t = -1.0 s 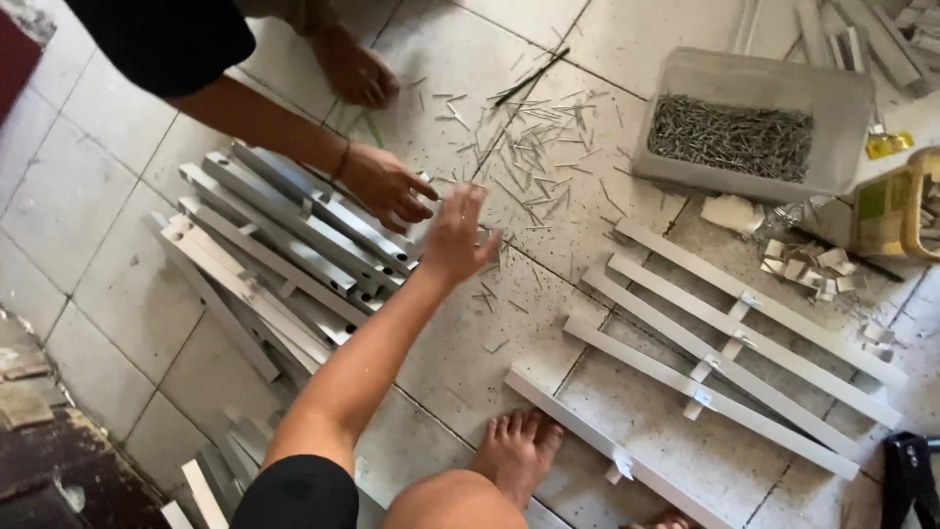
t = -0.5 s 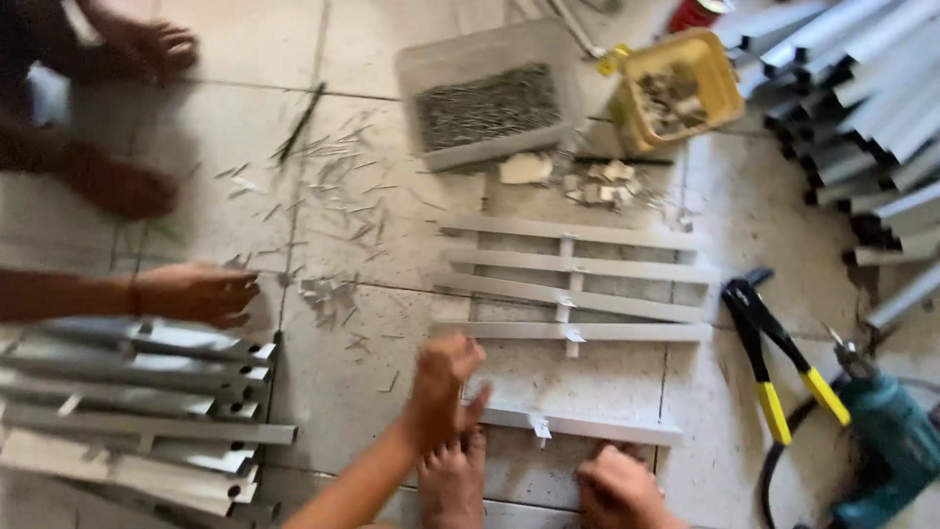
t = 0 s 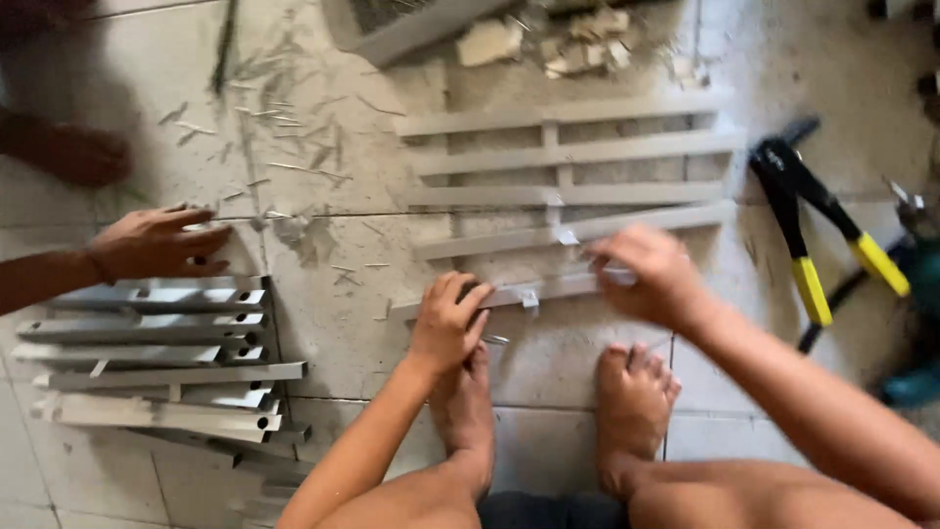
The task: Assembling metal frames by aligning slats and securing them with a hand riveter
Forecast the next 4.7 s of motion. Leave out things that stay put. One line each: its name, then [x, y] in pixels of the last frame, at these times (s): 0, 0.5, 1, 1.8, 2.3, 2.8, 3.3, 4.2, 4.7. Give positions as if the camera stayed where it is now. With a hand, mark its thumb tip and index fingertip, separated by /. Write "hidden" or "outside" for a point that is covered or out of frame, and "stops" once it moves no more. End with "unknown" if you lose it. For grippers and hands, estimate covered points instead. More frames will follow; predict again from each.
aluminium slat with center bracket: [526, 292] [545, 309] [546, 319] [522, 321] [525, 316] [526, 296] [546, 282] [562, 278] [562, 279]
clear plastic tub of small metal brackets: hidden outside [737, 324] [235, 24] [211, 49] [253, 85] [253, 85] hidden hidden
left hand: [486, 310]/[488, 287] [508, 331]/[510, 304] [479, 302]/[479, 282] [498, 338]/[490, 321] [494, 333]/[490, 319] [498, 310]/[495, 303] [532, 298]/[532, 278] [553, 287]/[549, 277] [548, 281]/[551, 270]
right hand: [597, 269]/[592, 258] outside [629, 386]/[634, 362] [359, 102]/[350, 113] [290, 137]/[280, 148] [615, 269]/[599, 260] [619, 289]/[610, 270] [566, 286]/[568, 292] [562, 289]/[563, 285]

